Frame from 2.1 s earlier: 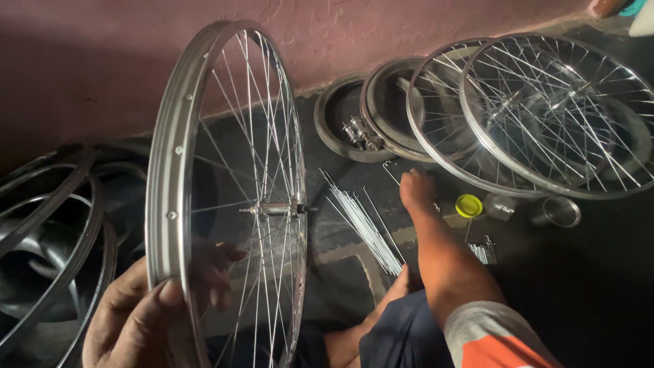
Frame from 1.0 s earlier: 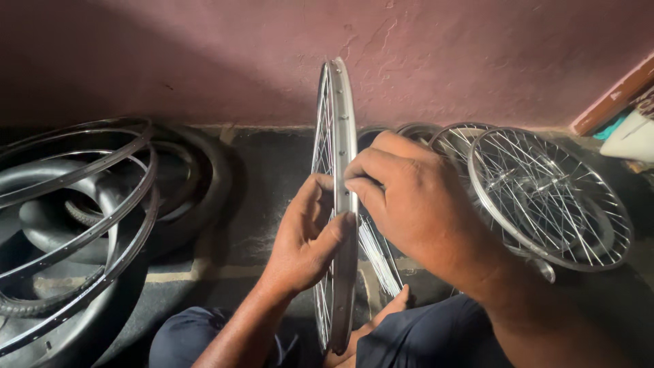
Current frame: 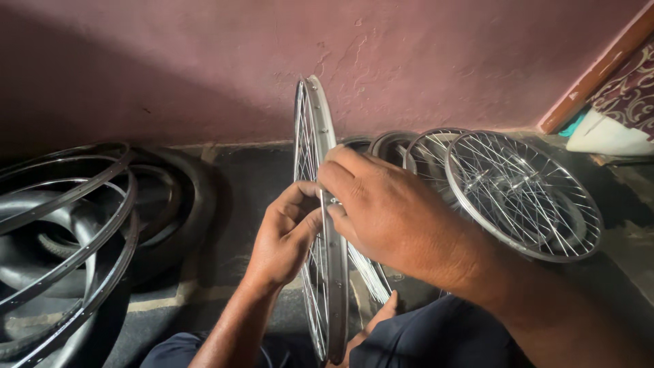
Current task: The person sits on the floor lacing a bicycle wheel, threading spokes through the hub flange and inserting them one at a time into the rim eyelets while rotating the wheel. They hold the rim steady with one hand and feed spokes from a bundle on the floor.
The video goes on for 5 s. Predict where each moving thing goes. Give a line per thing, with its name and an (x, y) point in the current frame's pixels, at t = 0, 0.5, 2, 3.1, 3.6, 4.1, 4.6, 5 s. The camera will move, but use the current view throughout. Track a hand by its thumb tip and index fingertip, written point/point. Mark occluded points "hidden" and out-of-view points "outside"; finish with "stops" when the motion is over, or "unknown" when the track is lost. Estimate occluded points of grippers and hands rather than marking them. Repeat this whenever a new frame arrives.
partly laced silver bicycle wheel: (321, 217) (317, 219) (319, 217) (295, 192) (279, 206) (245, 216) (263, 204) (280, 170)
thin steel spoke: hidden hidden hidden hidden (354, 203) (325, 218) (320, 198) hidden
left hand: (327, 212)/(330, 196) (326, 203)/(333, 192) (321, 199)/(340, 189) (287, 275)/(256, 232) (241, 237)/(217, 174) (179, 235)/(169, 178) (212, 190)/(204, 150) (268, 262)/(246, 241)
right hand: (327, 210)/(328, 188) (324, 210)/(322, 185) (323, 203)/(321, 186) (359, 257)/(366, 254) (357, 224)/(360, 223) (352, 205)/(353, 203) (328, 221)/(331, 217) (372, 243)/(371, 241)

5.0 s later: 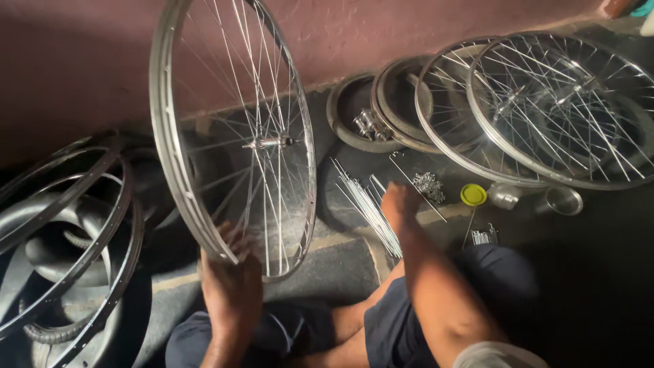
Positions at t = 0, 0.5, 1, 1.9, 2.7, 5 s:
partly laced silver bicycle wheel: (248, 138) (243, 164) (248, 162) (253, 157) (259, 163) (241, 192)
left hand: (253, 243)/(225, 224) (233, 284)/(210, 251) (225, 280)/(205, 248) (223, 244)/(202, 210) (190, 207)/(212, 199) (250, 235)/(248, 213)
right hand: (389, 191)/(388, 189) (296, 198)/(300, 180) (303, 191)/(306, 183) (287, 233)/(277, 224) (273, 205)/(264, 195) (412, 151)/(416, 147)

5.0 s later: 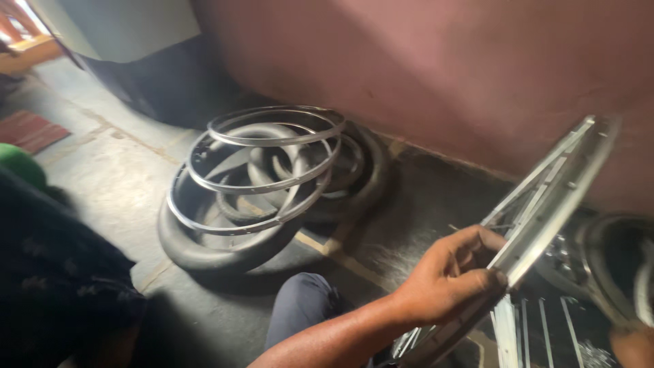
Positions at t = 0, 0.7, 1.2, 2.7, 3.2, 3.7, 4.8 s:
partly laced silver bicycle wheel: (516, 245) (550, 264) (542, 257) (548, 262) (550, 262) (545, 260) (480, 232)
left hand: (499, 280)/(503, 262) (565, 293)/(571, 269) (555, 285)/(560, 256) (530, 269)/(558, 260) (528, 270)/(562, 258) (519, 268)/(550, 261) (412, 303)/(415, 247)
right hand: (617, 320)/(624, 321) (599, 265)/(607, 261) (565, 264)/(579, 259) (551, 284)/(571, 274) (556, 287)/(578, 263) (551, 289)/(570, 268) (440, 296)/(445, 299)

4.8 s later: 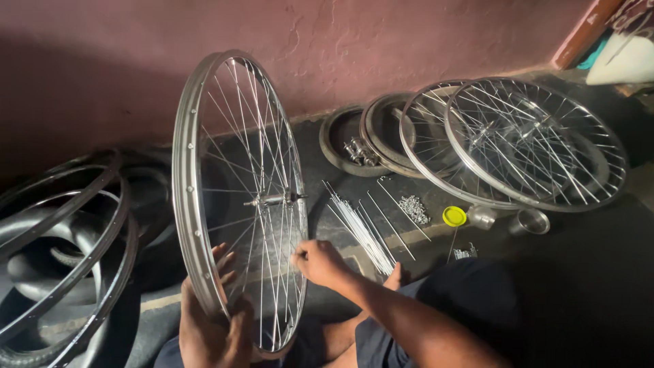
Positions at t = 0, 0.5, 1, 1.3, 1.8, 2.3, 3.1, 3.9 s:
partly laced silver bicycle wheel: (253, 201) (249, 198) (246, 197) (245, 198) (243, 197) (244, 197) (260, 222) (257, 228)
left hand: (239, 303)/(208, 256) (229, 299)/(201, 253) (221, 294)/(188, 252) (208, 304)/(174, 250) (208, 302)/(179, 252) (208, 299)/(180, 250) (228, 258)/(187, 219) (200, 274)/(218, 294)
right hand: (291, 258)/(298, 256) (287, 259)/(286, 258) (289, 230)/(285, 241) (304, 220)/(309, 218) (298, 219)/(309, 209) (299, 226)/(307, 225) (279, 278)/(275, 268) (271, 259)/(266, 248)

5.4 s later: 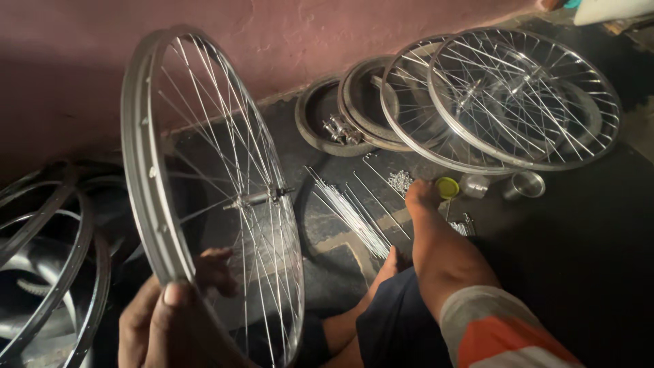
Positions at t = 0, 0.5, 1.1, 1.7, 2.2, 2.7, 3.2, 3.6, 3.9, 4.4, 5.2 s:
partly laced silver bicycle wheel: (230, 201) (223, 206) (247, 200) (287, 184) (284, 187) (269, 192) (273, 193) (272, 197) (272, 195) (267, 197) (247, 203)
left hand: (172, 286)/(206, 263) (160, 266)/(196, 255) (249, 268)/(234, 230) (310, 215)/(298, 180) (314, 216)/(301, 174) (288, 218)/(276, 176) (284, 198)/(285, 188) (269, 209)/(280, 186) (268, 208)/(290, 196) (260, 218)/(278, 189) (242, 239)/(250, 205)
right hand: (418, 185)/(418, 187) (420, 178)/(421, 183) (411, 164)/(410, 168) (314, 177)/(314, 163) (289, 180)/(293, 171) (282, 215)/(267, 189) (279, 209)/(267, 183) (272, 222)/(261, 198) (274, 229)/(268, 206) (268, 233)/(267, 215) (244, 255)/(235, 239)

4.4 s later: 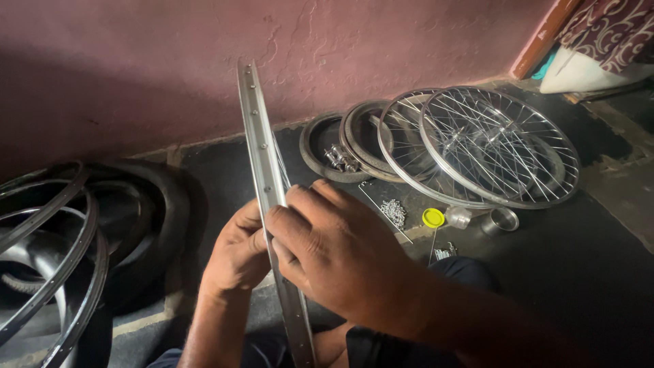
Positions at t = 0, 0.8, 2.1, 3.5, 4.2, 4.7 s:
partly laced silver bicycle wheel: (276, 213) (255, 217) (220, 218) (233, 220) (232, 220) (210, 212)
left hand: (265, 233)/(283, 208) (241, 254)/(252, 222) (221, 325)/(179, 288) (154, 220)/(167, 251) (209, 297)/(231, 286) (146, 294)/(167, 291)
right hand: (276, 245)/(279, 227) (252, 263)/(248, 246) (271, 236)/(274, 226) (246, 266)/(233, 256) (255, 261)/(252, 244) (409, 216)/(408, 217)

